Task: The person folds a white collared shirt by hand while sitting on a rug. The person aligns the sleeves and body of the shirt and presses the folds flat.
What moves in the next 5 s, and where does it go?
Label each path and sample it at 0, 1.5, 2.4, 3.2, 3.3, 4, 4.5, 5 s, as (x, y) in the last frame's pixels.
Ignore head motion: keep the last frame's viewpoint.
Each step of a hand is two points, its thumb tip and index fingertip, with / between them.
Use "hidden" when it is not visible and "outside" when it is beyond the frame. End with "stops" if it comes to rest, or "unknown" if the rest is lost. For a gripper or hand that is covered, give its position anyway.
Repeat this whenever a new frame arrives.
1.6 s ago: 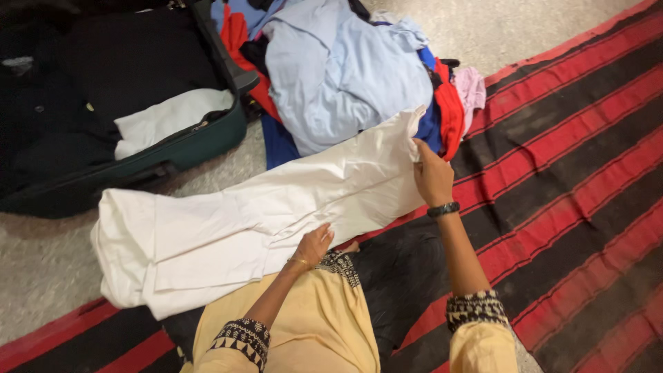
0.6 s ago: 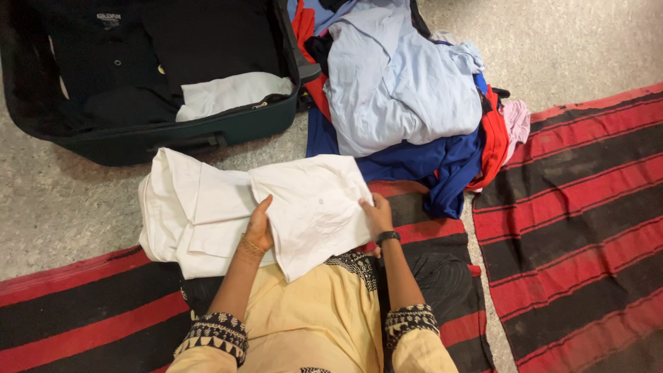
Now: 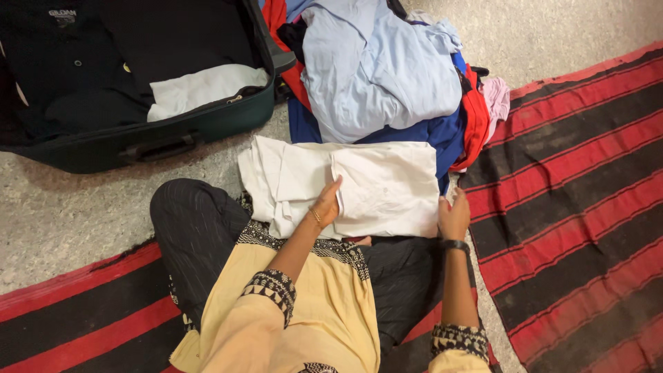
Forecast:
white shirt: (340, 190) (323, 188) (319, 189) (320, 189) (318, 188) (316, 187) (324, 192) (330, 184)
left hand: (343, 173)/(354, 175) (328, 190)/(323, 165) (391, 147)/(375, 146) (397, 151)/(389, 146) (393, 150)/(391, 143) (391, 153)/(393, 136) (292, 190)/(278, 161) (303, 218)/(287, 185)
right hand: (440, 194)/(457, 183) (317, 189)/(318, 164) (390, 186)/(393, 182) (394, 189)/(394, 185) (393, 188)/(394, 186) (391, 187)/(393, 186) (394, 187)/(396, 185) (312, 195)/(319, 170)

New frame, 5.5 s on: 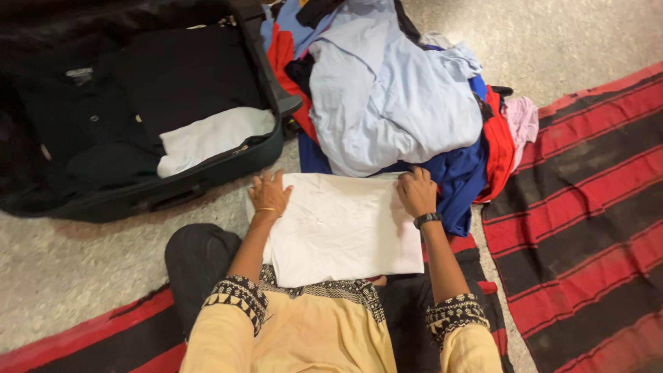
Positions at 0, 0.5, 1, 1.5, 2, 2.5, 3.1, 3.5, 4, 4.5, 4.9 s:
left hand: (290, 188)/(280, 172) (291, 193)/(284, 174) (307, 247)/(302, 199) (304, 258)/(299, 198) (301, 273)/(296, 209) (303, 279)/(297, 216) (341, 284)/(337, 240) (341, 288)/(338, 240) (339, 291)/(339, 241) (341, 289)/(339, 240) (339, 288)/(333, 252)
right hand: (396, 184)/(401, 174) (402, 173)/(405, 170) (376, 199)/(388, 177) (320, 239)/(331, 212) (353, 230)/(374, 208) (347, 241)/(368, 216) (333, 253)/(345, 224) (336, 228)/(349, 202) (378, 201)/(397, 180) (383, 224)/(409, 213) (403, 235)/(423, 231)

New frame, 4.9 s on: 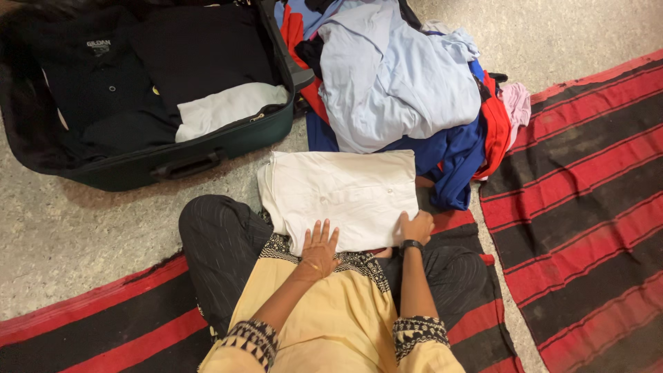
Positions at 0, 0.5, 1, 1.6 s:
white shirt: (340, 199) (348, 200) (360, 198) (322, 200)
left hand: (341, 261)/(336, 227) (358, 256)/(345, 229) (344, 208)/(349, 200) (333, 191)/(331, 174)
right hand: (402, 211)/(421, 208) (422, 194)/(420, 191) (418, 195)/(422, 174) (334, 239)/(325, 207)

